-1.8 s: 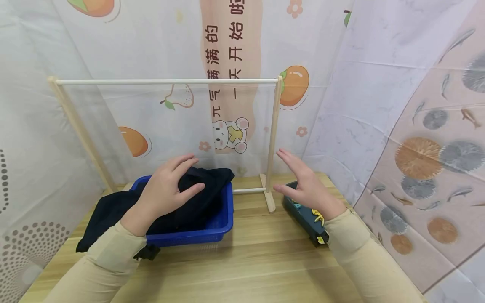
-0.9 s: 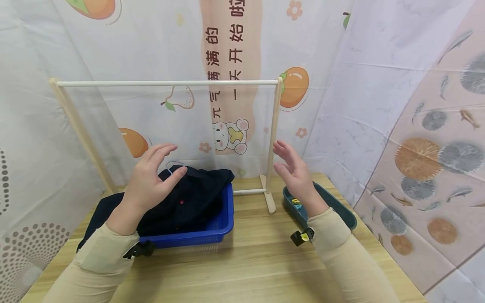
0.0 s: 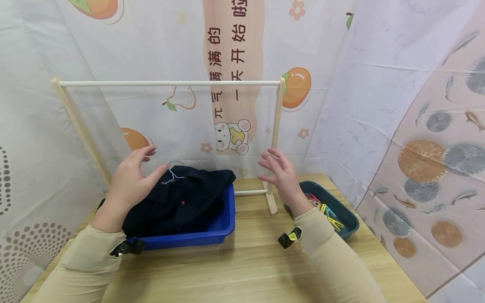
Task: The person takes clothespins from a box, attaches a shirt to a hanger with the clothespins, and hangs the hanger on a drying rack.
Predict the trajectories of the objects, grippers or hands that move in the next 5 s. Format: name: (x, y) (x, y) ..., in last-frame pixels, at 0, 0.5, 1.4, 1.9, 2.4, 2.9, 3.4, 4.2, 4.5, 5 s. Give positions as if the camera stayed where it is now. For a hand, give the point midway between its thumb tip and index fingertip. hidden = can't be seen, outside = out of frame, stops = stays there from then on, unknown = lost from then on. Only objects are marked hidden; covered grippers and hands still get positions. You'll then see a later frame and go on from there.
left hand: (157, 157) (149, 161) (142, 174) (139, 181) (133, 188) (133, 196) (131, 205) (129, 212) stops
right hand: (266, 153) (256, 156) (243, 164) (234, 169) (228, 172) (221, 175) (217, 177) (212, 180) (211, 180) (208, 181)

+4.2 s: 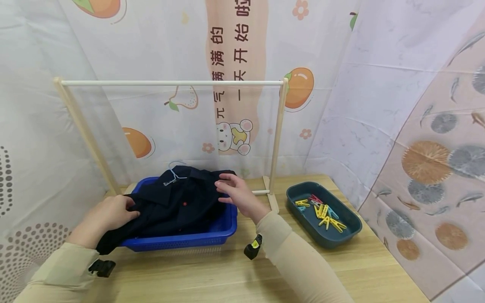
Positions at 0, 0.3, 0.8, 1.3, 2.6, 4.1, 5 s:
light blue wire hanger: (175, 175) (175, 175) (175, 175) (175, 175) (176, 174) (186, 163) (189, 155)
left hand: (130, 212) (130, 214) (130, 214) (129, 217) (125, 216) (128, 205) (123, 191)
right hand: (215, 180) (213, 181) (210, 182) (208, 184) (206, 186) (220, 180) (237, 171)

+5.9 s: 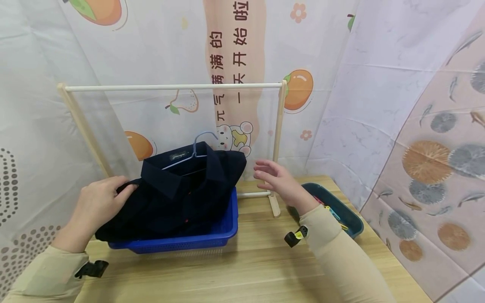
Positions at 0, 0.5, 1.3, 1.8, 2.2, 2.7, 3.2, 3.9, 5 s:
dark navy shirt: (178, 196) (180, 194) (185, 194) (190, 193) (194, 193) stops
light blue wire hanger: (195, 154) (200, 153) (206, 151) (216, 151) (222, 151) (224, 152) (221, 151) stops
left hand: (127, 188) (132, 186) (138, 184) (150, 182) (156, 182) stops
right hand: (254, 167) (262, 167) (274, 166) (286, 164) (295, 164) (305, 163) (306, 165) (307, 172) (306, 185)

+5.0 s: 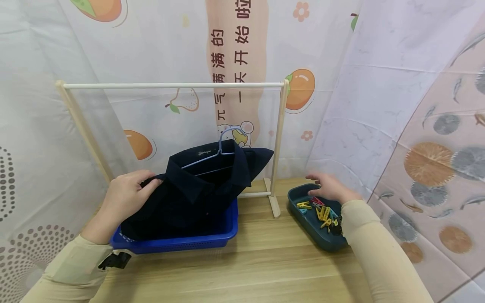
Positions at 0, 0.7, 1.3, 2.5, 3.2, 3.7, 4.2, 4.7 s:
left hand: (154, 183) (155, 183) (155, 184) (155, 184) (151, 190) (150, 191) (151, 190) (156, 190)
right hand: (307, 186) (304, 193) (304, 199) (306, 207) (306, 208) (305, 209) (306, 208) (310, 203)

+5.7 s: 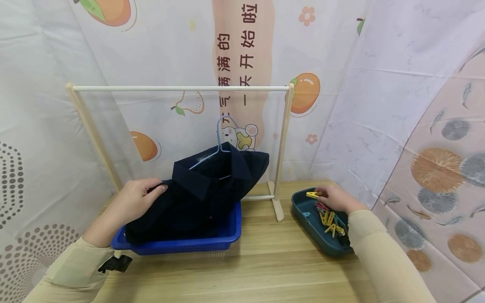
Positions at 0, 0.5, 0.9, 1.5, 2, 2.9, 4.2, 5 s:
yellow clothespin: (313, 194) (315, 187) (317, 182) (318, 178) (317, 175) (307, 175) (286, 176) (270, 173)
right hand: (316, 197) (318, 190) (320, 185) (322, 182) (321, 179) (310, 178) (289, 179) (274, 175)

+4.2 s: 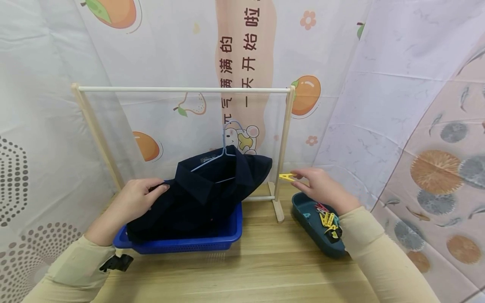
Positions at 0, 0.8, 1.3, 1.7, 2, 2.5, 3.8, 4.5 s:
yellow clothespin: (287, 177) (272, 174) (265, 174) (259, 175) (257, 175) (250, 175) (229, 175) (223, 173)
right hand: (290, 179) (275, 176) (268, 175) (263, 176) (260, 177) (252, 176) (231, 176) (224, 174)

